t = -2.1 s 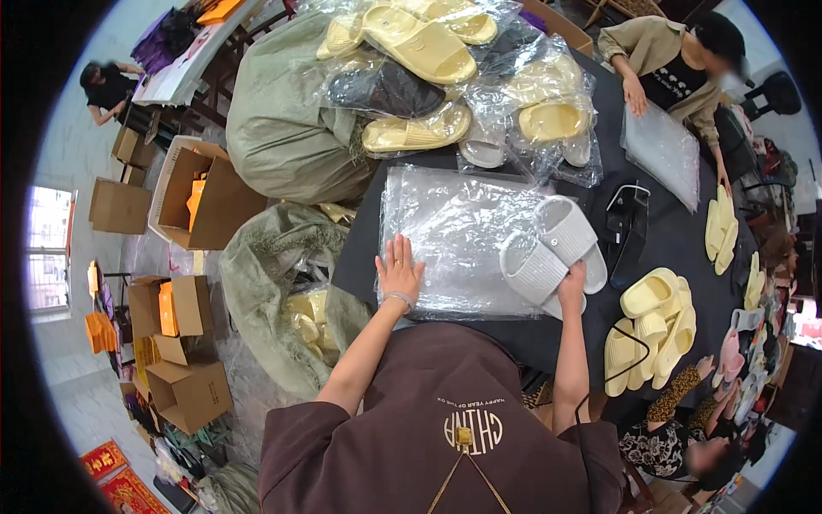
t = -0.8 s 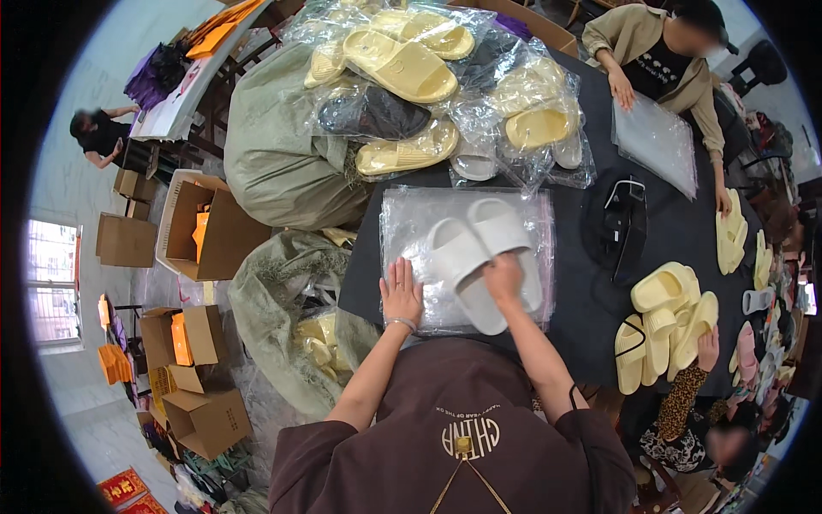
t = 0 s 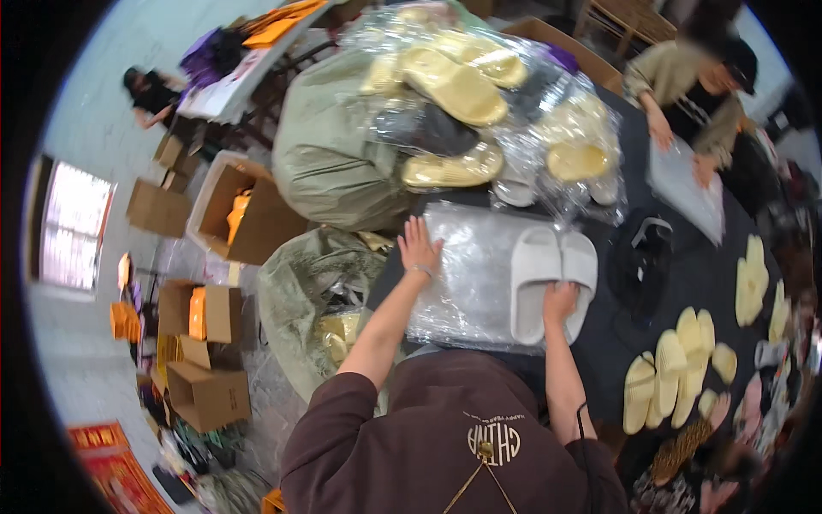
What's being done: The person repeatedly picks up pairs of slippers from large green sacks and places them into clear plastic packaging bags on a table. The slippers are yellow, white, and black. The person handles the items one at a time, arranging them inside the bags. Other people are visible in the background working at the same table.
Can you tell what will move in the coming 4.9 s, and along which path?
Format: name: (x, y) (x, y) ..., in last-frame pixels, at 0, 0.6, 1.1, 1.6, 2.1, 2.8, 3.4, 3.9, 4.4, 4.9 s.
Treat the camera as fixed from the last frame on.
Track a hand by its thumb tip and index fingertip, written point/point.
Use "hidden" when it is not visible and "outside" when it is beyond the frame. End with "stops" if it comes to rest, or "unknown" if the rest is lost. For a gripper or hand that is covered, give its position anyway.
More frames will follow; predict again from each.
pair of white slippers: (552, 279) (494, 283) (565, 286) (486, 283) (553, 270) (527, 277) (559, 273) (503, 289) (501, 296) (501, 285)
left hand: (442, 241)/(423, 219) (458, 295)/(452, 271) (460, 294)/(454, 270) (454, 298)/(452, 274) (460, 293)/(454, 269) (460, 293)/(454, 268) unknown
right hand: (550, 283)/(567, 278) (504, 284)/(512, 276) (576, 279)/(580, 286) (497, 287)/(502, 277) (561, 264)/(570, 263) (535, 275)/(546, 272) (566, 269)/(572, 271) (502, 293)/(517, 283) (584, 405)/(583, 404) (488, 298)/(502, 289)

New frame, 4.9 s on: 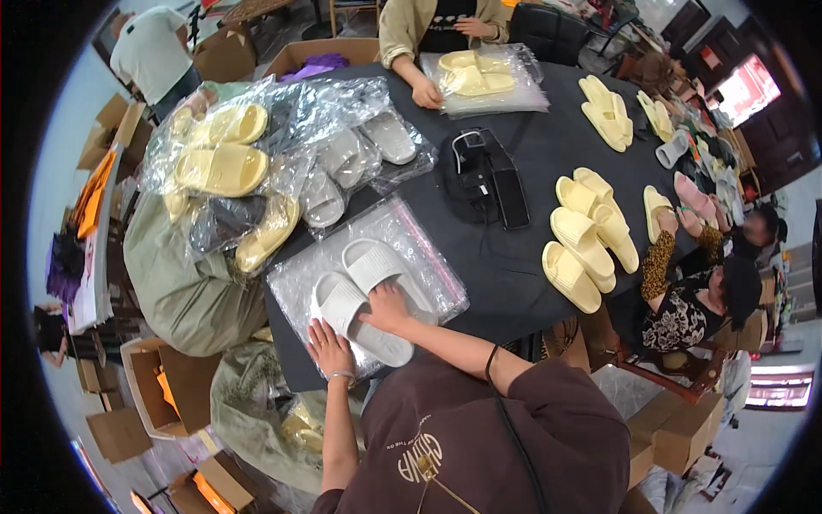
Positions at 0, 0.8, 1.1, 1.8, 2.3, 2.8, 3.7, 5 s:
pair of white slippers: (370, 296) (525, 331) (557, 296) (576, 239) (567, 243) stops
pair of yellow slippers: (221, 150) (221, 150) (221, 150) (221, 150) (218, 155) (231, 220) (360, 317) (350, 300)
clear plastic bag: (216, 150) (216, 150) (216, 150) (216, 150) (213, 154) (228, 208) (374, 310) (354, 301)
left hand: (339, 338)/(322, 321) (342, 336)/(323, 321) (342, 336)/(323, 320) (325, 312)/(306, 299) (239, 172)/(243, 181) (218, 279)/(226, 251) (306, 296)/(316, 284) (316, 355)/(315, 361)
right hand: (368, 313)/(374, 297) (527, 335)/(527, 323) (566, 296)/(566, 291) (588, 253)/(594, 246) (491, 313)/(485, 308) (476, 303)/(469, 297) (452, 299)/(449, 297) (369, 286)/(359, 277)

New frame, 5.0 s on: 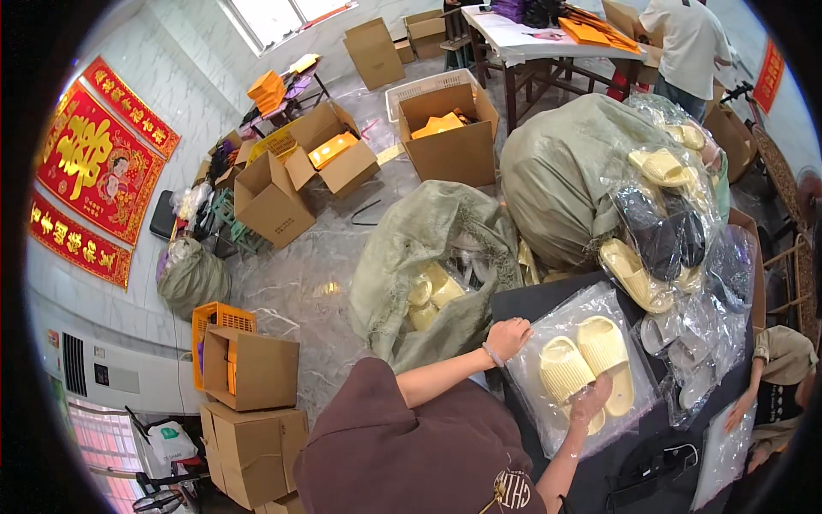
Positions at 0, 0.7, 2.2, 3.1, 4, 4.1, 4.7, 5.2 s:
pair of yellow slippers: (587, 373) (583, 381) (600, 401) (604, 405) (563, 363) (565, 376) (587, 411) (588, 411)
left hand: (533, 332)/(525, 329) (545, 358)/(558, 338) (546, 356)/(556, 334) (609, 294)/(607, 288) (514, 361)/(546, 338) (511, 362)/(545, 337) (507, 332)/(498, 328) (508, 345)/(497, 338)
right hand: (589, 382)/(597, 373) (584, 392)/(588, 382) (595, 400)/(601, 403) (606, 408)/(612, 413) (561, 369)/(568, 368) (561, 380)/(569, 378) (582, 413)/(591, 419) (584, 411)/(595, 418)

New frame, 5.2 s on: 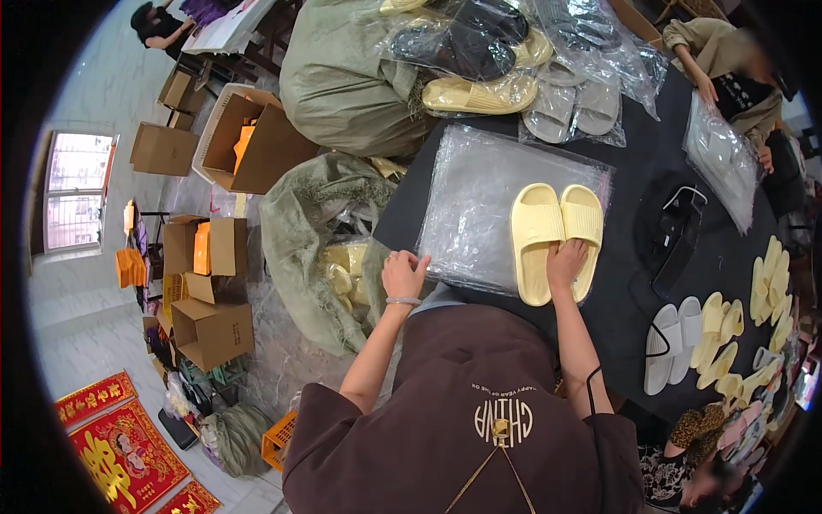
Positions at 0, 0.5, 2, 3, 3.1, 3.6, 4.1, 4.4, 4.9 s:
pair of yellow slippers: (556, 239) (554, 240) (597, 342) (674, 326) stops
left hand: (426, 258)/(412, 261) (421, 263)/(413, 268) (440, 258)/(446, 221) (440, 259)/(444, 224) (443, 257)/(448, 223) (446, 249)/(440, 220) (367, 269)/(367, 269) (371, 221)/(372, 219) (407, 199)/(407, 198)
right hand: (554, 241)/(570, 238) (554, 242)/(568, 240) (595, 351)/(600, 345) (669, 353)/(672, 350) (646, 355)/(650, 352) (529, 267)/(527, 253) (527, 267)/(526, 252) (527, 266)/(527, 253) (528, 272)/(530, 259)

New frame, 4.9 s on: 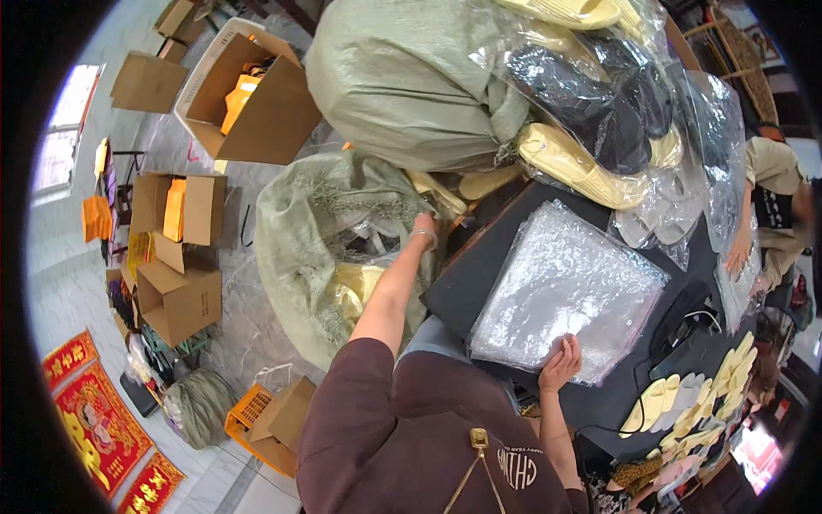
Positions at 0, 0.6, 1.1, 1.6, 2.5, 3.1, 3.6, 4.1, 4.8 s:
left hand: (437, 218)/(435, 214) (366, 242)/(359, 231) (209, 241)/(214, 226) (336, 305)/(302, 309) (338, 376)/(340, 365) (330, 368)/(326, 370) (304, 213)/(297, 201) (277, 190)/(265, 188) (248, 222)/(244, 231)
right hand: (562, 352)/(567, 341) (562, 354)/(568, 342) (564, 352)/(569, 340) (541, 365)/(541, 355) (430, 279)/(433, 278) (455, 305)/(467, 292) (405, 251)/(417, 234) (394, 220)/(397, 203) (393, 205)/(407, 199)

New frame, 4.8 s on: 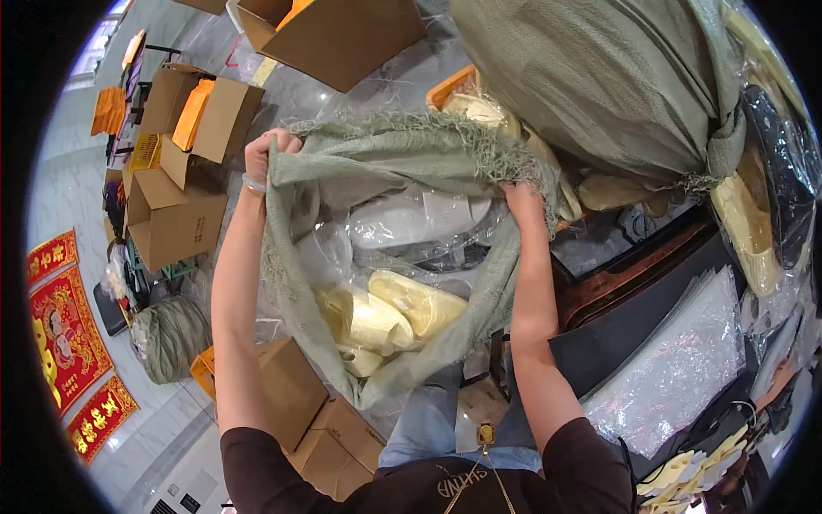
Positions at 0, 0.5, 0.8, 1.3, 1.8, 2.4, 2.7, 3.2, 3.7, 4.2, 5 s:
open green woven sack: (405, 251) (412, 244) (412, 241) (375, 255) (384, 248) stops
bagged pair of light grey slippers: (408, 218) (408, 218) (408, 218) (408, 218) (358, 238) hidden outside (668, 387) (691, 418) (682, 396) (698, 416)
left hand: (278, 140)/(268, 153) (311, 113)/(298, 112) (325, 236)/(279, 226) (223, 278)/(228, 277) (329, 247)/(286, 231) (387, 456)/(305, 406) outside (693, 473)/(720, 446) (650, 335)/(641, 309) (704, 257)/(693, 253) (600, 334)/(586, 330)
right hand: (499, 180)/(514, 179) (563, 208)/(570, 201) (489, 267)/(507, 240) (515, 306)/(510, 280) (494, 364)/(497, 343) (466, 456)/(514, 441) (606, 477)/(591, 425) (688, 410)/(692, 392) (698, 392)/(700, 380) (727, 377)/(721, 367) (692, 423)/(689, 410)

